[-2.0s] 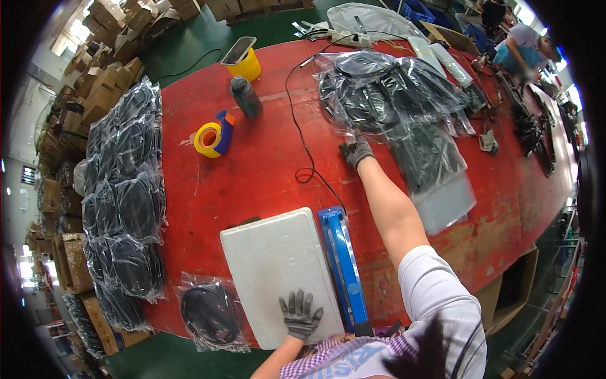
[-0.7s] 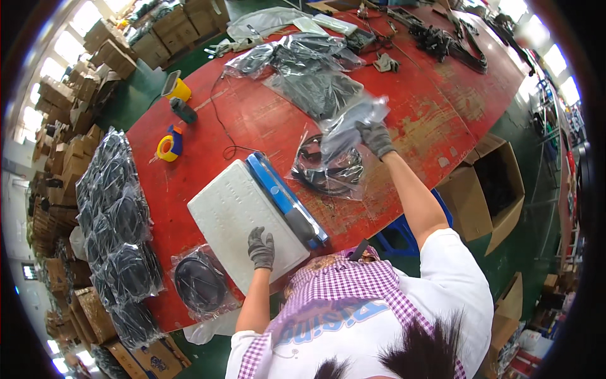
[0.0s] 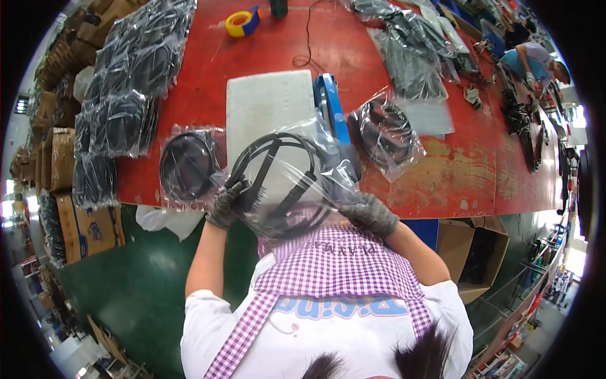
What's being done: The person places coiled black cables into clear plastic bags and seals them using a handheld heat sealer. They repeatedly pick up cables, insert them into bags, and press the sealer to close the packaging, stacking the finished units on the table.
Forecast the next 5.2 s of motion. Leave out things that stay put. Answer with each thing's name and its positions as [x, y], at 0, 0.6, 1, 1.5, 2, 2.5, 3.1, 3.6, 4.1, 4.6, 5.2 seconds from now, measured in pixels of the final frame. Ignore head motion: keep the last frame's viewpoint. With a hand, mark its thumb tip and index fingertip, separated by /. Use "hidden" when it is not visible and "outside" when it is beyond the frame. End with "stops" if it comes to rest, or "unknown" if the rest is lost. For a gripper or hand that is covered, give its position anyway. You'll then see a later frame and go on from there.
black coiled cable in clear bag: [282, 183] [296, 144] [286, 139] [284, 139] [282, 138] [285, 139] [224, 153] [185, 171] stops
black coiled cable in clear bag: [385, 133] [385, 133] [385, 133] [385, 133] [385, 133] [385, 133] [383, 131] [386, 132] [392, 109] [308, 158] [295, 148]
blue heat sealer: [334, 118] [334, 118] [331, 127] [330, 127] [328, 130] [326, 128] [335, 133] stops
left hand: [242, 183]/[248, 175] [269, 133]/[265, 131] [260, 125]/[257, 123] [257, 185]/[254, 181] [271, 165]/[272, 166] [259, 155]/[256, 157] [215, 189]/[214, 184] [198, 191]/[198, 190] [218, 188]/[227, 187] [249, 153]/[271, 150] [268, 136]/[270, 137]
right hand: [344, 209]/[344, 207] [364, 172]/[360, 177] [330, 167]/[341, 148] [332, 172]/[336, 154] [331, 172]/[335, 154] [331, 170]/[335, 152] [394, 170]/[392, 171] [392, 165]/[387, 167] [411, 98]/[406, 106] [356, 183]/[367, 145] [351, 181]/[351, 197]

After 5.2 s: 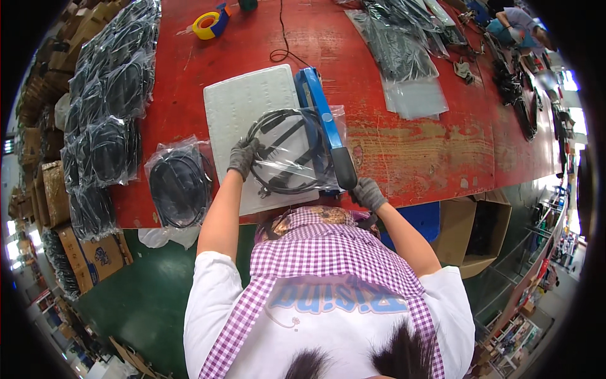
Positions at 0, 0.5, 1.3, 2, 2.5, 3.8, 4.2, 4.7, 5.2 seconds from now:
black coiled cable in clear bag: [288, 152] [281, 144] [276, 143] [277, 139] [206, 162] [177, 182] stops
black coiled cable in clear bag: hidden hidden hidden hidden hidden [406, 16] outside [322, 188] [291, 164]
left hand: [257, 142]/[260, 141] [244, 131]/[239, 133] [257, 188]/[259, 194] [284, 165]/[286, 165] [192, 185]/[186, 171] [306, 166]/[296, 169] [305, 147]/[305, 148] [264, 151]/[290, 147] [260, 157]/[262, 155]
right hand: [349, 180]/[350, 195] [326, 167]/[335, 145] [329, 176]/[329, 157] [332, 169]/[335, 152] [372, 147]/[370, 147] [403, 22]/[403, 28] outside [352, 173]/[351, 187] [348, 204]/[345, 209]

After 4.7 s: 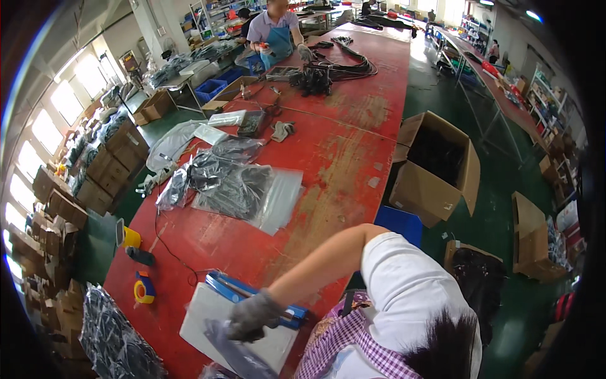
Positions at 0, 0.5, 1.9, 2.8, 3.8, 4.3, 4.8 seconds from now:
black coiled cable in clear bag: [237, 351] [260, 332] [237, 328] [238, 328] outside outside outside
blue heat sealer: [251, 297] [251, 297] [242, 301] [244, 304] [233, 305] stops
left hand: [222, 348]/[236, 332] [243, 344]/[244, 341] [239, 359]/[244, 359] [243, 346]/[243, 349] outside outside outside
right hand: [232, 336]/[246, 338] [308, 320]/[313, 322] [280, 316]/[267, 308] [273, 311]/[263, 302] outside/[210, 373] [216, 373]/[220, 368] outside

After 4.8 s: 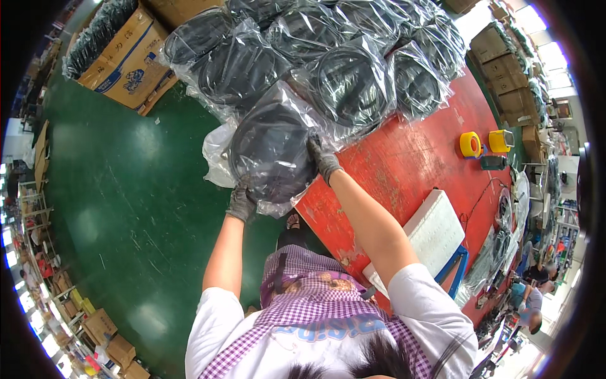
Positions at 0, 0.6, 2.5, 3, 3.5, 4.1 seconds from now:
black coiled cable in clear bag: [273, 150] [293, 131] [315, 142] stops
black coiled cable in clear bag: hidden hidden [496, 273] [508, 307] [471, 338] [445, 312]
left hand: [249, 176]/[257, 171] [236, 167]/[252, 163] [399, 312]/[412, 294] [409, 304]/[415, 290] [435, 316]/[432, 310] [429, 282]/[426, 280]
right hand: [312, 142]/[317, 137] [338, 244]/[336, 244] [487, 272]/[485, 267] [521, 288]/[517, 289] [469, 342]/[463, 346] [432, 327]/[427, 329]

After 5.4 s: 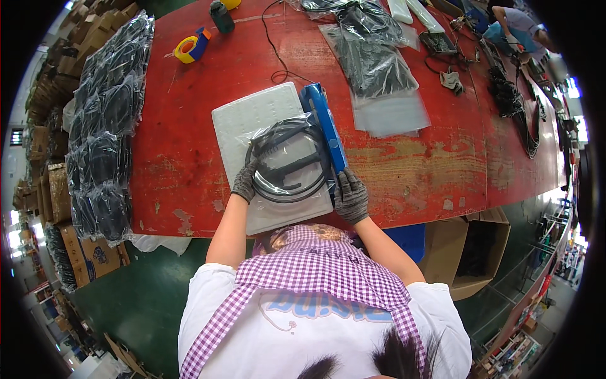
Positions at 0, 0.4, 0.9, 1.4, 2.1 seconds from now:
black coiled cable in clear bag: [288, 160] [288, 160] [288, 162] [200, 190] [205, 187]
left hand: [255, 160]/[260, 161] [261, 177]/[260, 175] [257, 177]/[257, 172] [198, 216]/[198, 210] [285, 210]/[258, 184]
right hand: [340, 189]/[342, 174] [338, 189]/[343, 175] [350, 172]/[357, 162] [337, 187]/[342, 182] [371, 46]/[364, 51]

